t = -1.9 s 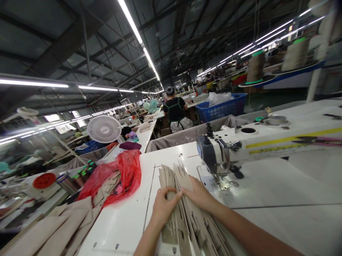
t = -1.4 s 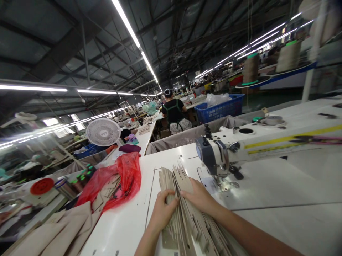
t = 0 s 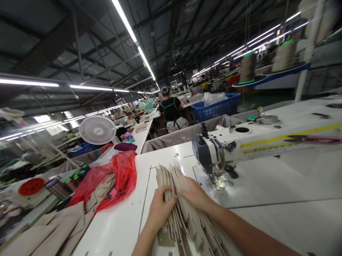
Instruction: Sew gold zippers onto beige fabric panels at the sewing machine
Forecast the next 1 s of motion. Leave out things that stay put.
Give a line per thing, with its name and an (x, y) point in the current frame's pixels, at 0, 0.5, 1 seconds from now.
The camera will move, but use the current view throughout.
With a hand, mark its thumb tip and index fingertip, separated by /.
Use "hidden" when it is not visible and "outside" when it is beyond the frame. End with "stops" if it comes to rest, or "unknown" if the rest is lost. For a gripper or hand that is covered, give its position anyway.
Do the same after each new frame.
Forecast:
stack of beige fabric panels: (182, 212) (177, 205) (180, 210)
left hand: (174, 197)/(171, 192) (167, 203)/(167, 188) (168, 207)/(175, 198)

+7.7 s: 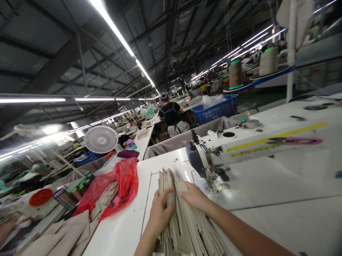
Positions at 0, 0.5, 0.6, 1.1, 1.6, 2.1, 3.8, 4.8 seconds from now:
stack of beige fabric panels: (182, 215) (182, 215) (181, 215) (179, 214) (175, 211) (171, 206) (175, 209) (175, 206)
left hand: (168, 208)/(172, 191) (177, 201)/(172, 194) (178, 203)/(172, 194) (171, 207)/(170, 194) (166, 201)/(167, 191) (164, 198)/(165, 189) (174, 196)/(170, 192) (174, 196)/(170, 190)
right hand: (182, 193)/(178, 186) (180, 195)/(178, 188) (180, 195)/(178, 188) (180, 196)/(178, 189) (177, 192)/(177, 186) (175, 190)/(174, 183) unknown

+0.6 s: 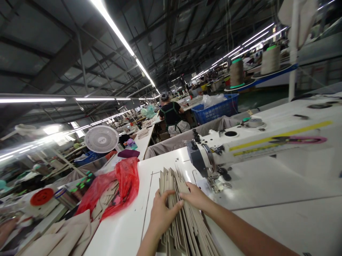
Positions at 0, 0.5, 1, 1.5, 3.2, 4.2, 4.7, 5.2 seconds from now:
stack of beige fabric panels: (183, 215) (181, 214) (176, 210) (173, 206) (177, 208) (176, 206) (176, 205) (174, 207)
left hand: (180, 202)/(174, 193) (172, 207)/(171, 194) (167, 200)/(168, 190) (165, 198)/(166, 188) (175, 195)/(171, 192) (175, 196)/(171, 190) (168, 202)/(171, 188) (177, 198)/(172, 191)
right hand: (181, 195)/(179, 188) (182, 196)/(180, 189) (178, 192)/(178, 186) (176, 190)/(175, 183) unknown

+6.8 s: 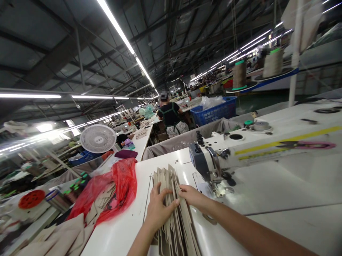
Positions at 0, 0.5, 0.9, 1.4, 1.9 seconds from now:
stack of beige fabric panels: (176, 213) (175, 214) (174, 212) (168, 207) (149, 194)
left hand: (176, 201)/(172, 194) (177, 202)/(172, 194) (171, 203)/(171, 194) (170, 201)/(163, 183) (147, 181)/(139, 175)
right hand: (178, 194)/(172, 193) (176, 194)/(171, 193) (176, 193)/(171, 192) (176, 205)/(173, 200) (150, 184)/(153, 185)

